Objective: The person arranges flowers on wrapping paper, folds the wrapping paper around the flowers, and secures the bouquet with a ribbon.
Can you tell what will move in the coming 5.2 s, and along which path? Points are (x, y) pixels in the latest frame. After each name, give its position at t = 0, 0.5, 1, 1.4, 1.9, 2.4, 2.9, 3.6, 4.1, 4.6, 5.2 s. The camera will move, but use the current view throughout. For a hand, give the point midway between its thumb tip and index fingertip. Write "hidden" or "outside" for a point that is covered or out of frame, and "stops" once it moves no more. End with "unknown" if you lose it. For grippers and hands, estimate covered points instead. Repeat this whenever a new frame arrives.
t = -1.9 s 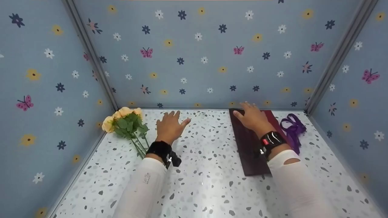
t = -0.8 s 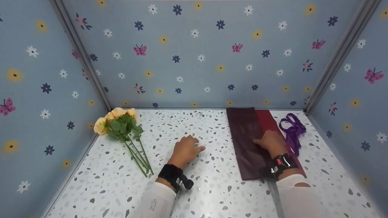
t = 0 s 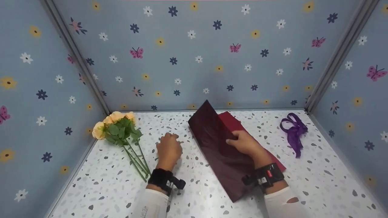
maroon and red wrapping paper: (229, 148) (230, 116) (216, 130) (211, 150) (212, 156) (211, 155) stops
left hand: (177, 136) (180, 128) (177, 124) (193, 145) (194, 152) (194, 150) (191, 151) (140, 144) (125, 150) (124, 150) (122, 139)
right hand: (223, 139) (244, 113) (247, 128) (239, 138) (252, 142) (238, 145) (241, 148) stops

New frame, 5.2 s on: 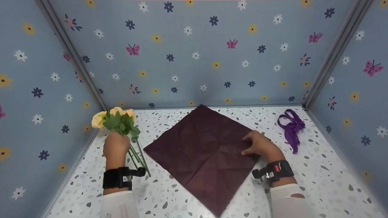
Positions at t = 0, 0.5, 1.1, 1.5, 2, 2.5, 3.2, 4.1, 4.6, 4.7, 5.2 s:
yellow rose: (114, 133) (123, 128) (146, 113) (189, 123) (203, 129) stops
left hand: (119, 137) (126, 130) (150, 122) (189, 129) (202, 135) (201, 141) (200, 139) (167, 133) (137, 143) stops

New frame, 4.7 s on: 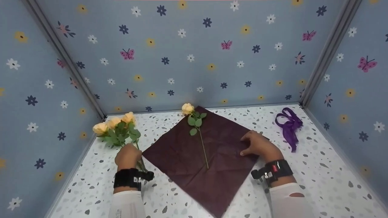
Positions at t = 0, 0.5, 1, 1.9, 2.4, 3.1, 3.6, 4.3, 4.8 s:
yellow rose: (136, 140) (135, 139) (138, 129) (206, 124) (213, 127) stops
left hand: (132, 151) (133, 150) (138, 139) (200, 135) (207, 136) (208, 142) (209, 144) (185, 131) (138, 134)

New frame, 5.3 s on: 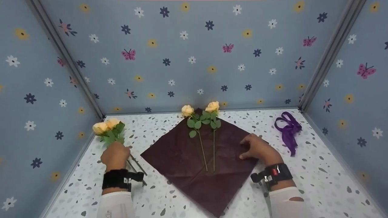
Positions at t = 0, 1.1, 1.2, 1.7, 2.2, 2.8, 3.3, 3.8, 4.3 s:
yellow rose: (118, 147) (113, 132) (116, 130) (170, 123) (203, 132) stops
left hand: (121, 148) (116, 139) (123, 135) (171, 129) (201, 136) (203, 134) (201, 139) (203, 145) (192, 139)

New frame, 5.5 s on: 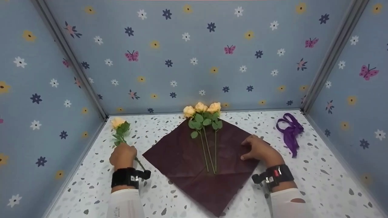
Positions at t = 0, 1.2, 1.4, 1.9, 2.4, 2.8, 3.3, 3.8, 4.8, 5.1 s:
yellow rose: (125, 143) (131, 132) (144, 122) (181, 123) (203, 132) (202, 135) stops
left hand: (126, 148) (128, 136) (141, 127) (178, 128) (200, 134) (203, 141) (197, 144) (199, 146) (185, 175) (185, 180)

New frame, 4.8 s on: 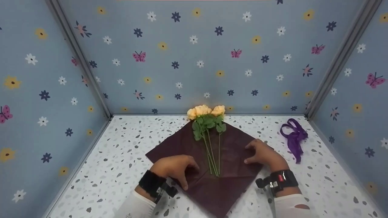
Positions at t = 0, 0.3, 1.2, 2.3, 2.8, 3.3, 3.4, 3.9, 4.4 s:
left hand: (189, 177) (189, 182) (185, 183) (185, 167) (185, 162) (185, 165) (186, 167) (186, 170) (183, 171)
right hand: (241, 152) (241, 152) (241, 152) (242, 148) (233, 161) (235, 166) (235, 166) (215, 168) (190, 173)

